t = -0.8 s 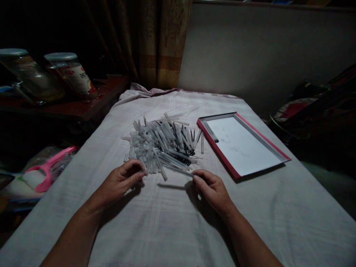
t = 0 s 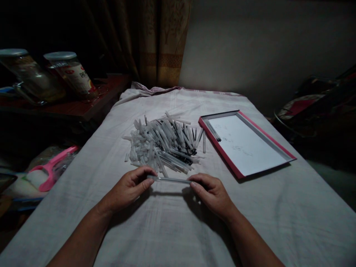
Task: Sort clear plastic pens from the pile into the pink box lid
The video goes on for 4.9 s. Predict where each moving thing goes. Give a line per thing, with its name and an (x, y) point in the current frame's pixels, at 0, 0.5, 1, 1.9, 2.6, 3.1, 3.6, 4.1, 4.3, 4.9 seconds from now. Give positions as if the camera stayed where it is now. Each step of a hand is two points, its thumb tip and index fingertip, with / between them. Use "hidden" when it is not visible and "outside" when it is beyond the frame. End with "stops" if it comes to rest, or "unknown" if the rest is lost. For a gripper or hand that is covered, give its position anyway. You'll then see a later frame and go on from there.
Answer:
clear plastic pen: (174, 180) (172, 183) (179, 166) (213, 128) (216, 129) stops
clear plastic pen: hidden hidden hidden hidden (195, 147) (206, 146) (169, 170) (156, 167) (154, 166) (158, 170)
thin black pen refill: hidden hidden hidden hidden hidden hidden (190, 153) (194, 147) (191, 155) (177, 163)
left hand: (154, 181)/(155, 177) (162, 184)/(164, 182) (162, 175)/(160, 165) (160, 172)/(159, 170) (159, 172)/(159, 169) (155, 172)/(156, 168) (159, 179)/(162, 173) (154, 173)/(159, 164) (152, 171)/(156, 163) (154, 174)/(158, 165)
right hand: (191, 183)/(186, 184) (185, 187)/(181, 192) (199, 173)/(192, 170) (216, 130)/(214, 129) (195, 145)/(196, 146) (213, 150)/(207, 152) (194, 158)/(189, 158) (201, 154)/(197, 153) (204, 153)/(199, 154) (194, 160)/(188, 160)

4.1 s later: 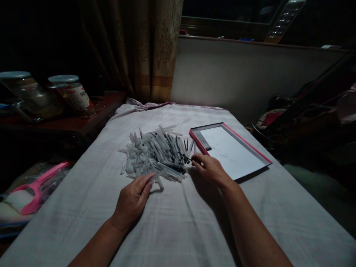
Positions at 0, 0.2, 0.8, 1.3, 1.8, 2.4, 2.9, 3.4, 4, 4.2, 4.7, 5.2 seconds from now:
clear plastic pen: (152, 178) (150, 177) (154, 180) (152, 180) (155, 180) (159, 180) (161, 179) (162, 178) (164, 181) (170, 187) stops
thin black pen refill: (186, 157) (184, 164) (172, 172) hidden hidden hidden hidden hidden hidden hidden hidden hidden
left hand: (151, 184)/(155, 175) (148, 181)/(152, 174) (150, 184)/(154, 176) (148, 184)/(151, 177) (151, 186)/(155, 179) (152, 187)/(157, 180) (153, 187)/(157, 180) (154, 188)/(157, 179) (156, 190)/(160, 183) (159, 194)/(164, 187) stops
right hand: (193, 163)/(189, 163) (195, 162)/(191, 163) (187, 168)/(181, 169) (190, 174)/(183, 174) (185, 172)/(180, 170) (177, 174)/(176, 171) (174, 179)/(173, 174) (175, 175)/(171, 176) (176, 179)/(172, 179) (180, 184)/(180, 192) (182, 188)/(178, 187) (183, 189)/(179, 187)

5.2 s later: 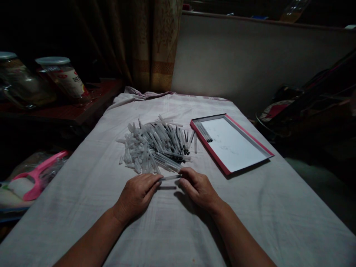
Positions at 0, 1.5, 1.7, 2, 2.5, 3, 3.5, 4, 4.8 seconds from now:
left hand: (159, 184)/(163, 178) (159, 186)/(165, 178) (159, 186)/(165, 178) (160, 187)/(166, 180) (160, 186)/(165, 179) (148, 172)/(146, 168) (147, 172)/(146, 168) (143, 170)/(144, 166) (151, 178)/(155, 172)
right hand: (181, 179)/(178, 178) (181, 176)/(185, 189) (181, 176)/(183, 185) (181, 176)/(187, 189) (178, 180)/(175, 179) (186, 172)/(187, 178) (185, 171)/(185, 177) (187, 171)/(185, 171) (187, 173)/(183, 171)

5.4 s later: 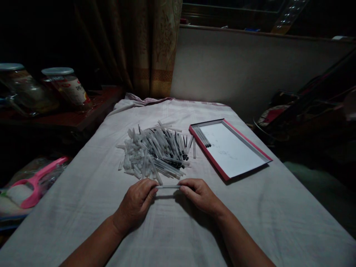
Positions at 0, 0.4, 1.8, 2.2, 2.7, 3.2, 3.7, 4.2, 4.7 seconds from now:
clear plastic pen: (168, 186) (213, 129) (202, 138) stops
clear plastic pen: (195, 148) (195, 148) (194, 146) (195, 148) (163, 181) (152, 178) stops
thin black pen refill: hidden hidden hidden hidden hidden hidden (187, 151) (193, 149) (181, 164)
left hand: (156, 189)/(159, 189) (144, 173)/(145, 165) (146, 173)/(147, 166) (146, 174)/(148, 167) (154, 185)/(158, 177) (149, 182)/(153, 175) stops
right hand: (179, 188)/(175, 194) (219, 134)/(217, 136) (195, 149)/(197, 148) (201, 158)/(200, 156) (176, 177)/(173, 177) (191, 148)/(188, 148) (192, 153)/(190, 155) (194, 148)/(192, 143) (193, 156)/(202, 141)

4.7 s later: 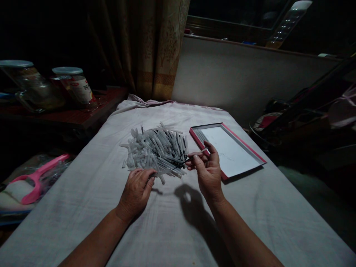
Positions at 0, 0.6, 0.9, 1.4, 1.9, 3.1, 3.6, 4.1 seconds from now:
clear plastic pen: (155, 175) (157, 174) (156, 175) (157, 175) (167, 178) (170, 181) stops
thin black pen refill: (185, 162) (168, 169) hidden hidden hidden hidden hidden hidden
left hand: (153, 178)/(156, 173) (153, 179)/(157, 174) (153, 179)/(157, 173) (155, 179)/(158, 175) (158, 183)/(161, 179) (160, 185)/(164, 182) stops
right hand: (196, 154)/(205, 141) (181, 166)/(175, 159) (193, 165)/(186, 162) (187, 165)/(184, 165) (183, 177)/(178, 174) (182, 180)/(177, 183) (182, 182)/(179, 183) (183, 183)/(180, 182)

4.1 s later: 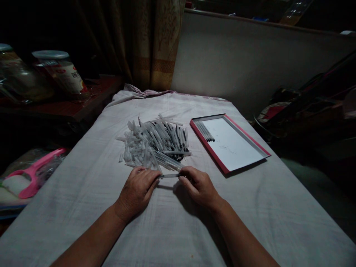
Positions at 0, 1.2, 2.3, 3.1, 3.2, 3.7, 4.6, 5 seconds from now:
clear plastic pen: (169, 176) (170, 177) (176, 167) (173, 169) (172, 170) (170, 182) (219, 122) (208, 128)
left hand: (157, 180)/(161, 176) (158, 181)/(162, 177) (149, 166)/(150, 163) (157, 175)/(158, 169) (156, 176)/(159, 168) (159, 184)/(161, 183) (160, 173)/(159, 165) (160, 174)/(161, 170)
right hand: (181, 178)/(178, 176) (181, 178)/(180, 184) (191, 170)/(188, 171) (191, 171)/(186, 169) (190, 172)/(186, 170) (185, 182)/(180, 183) (222, 132)/(219, 132) (211, 130)/(210, 132)

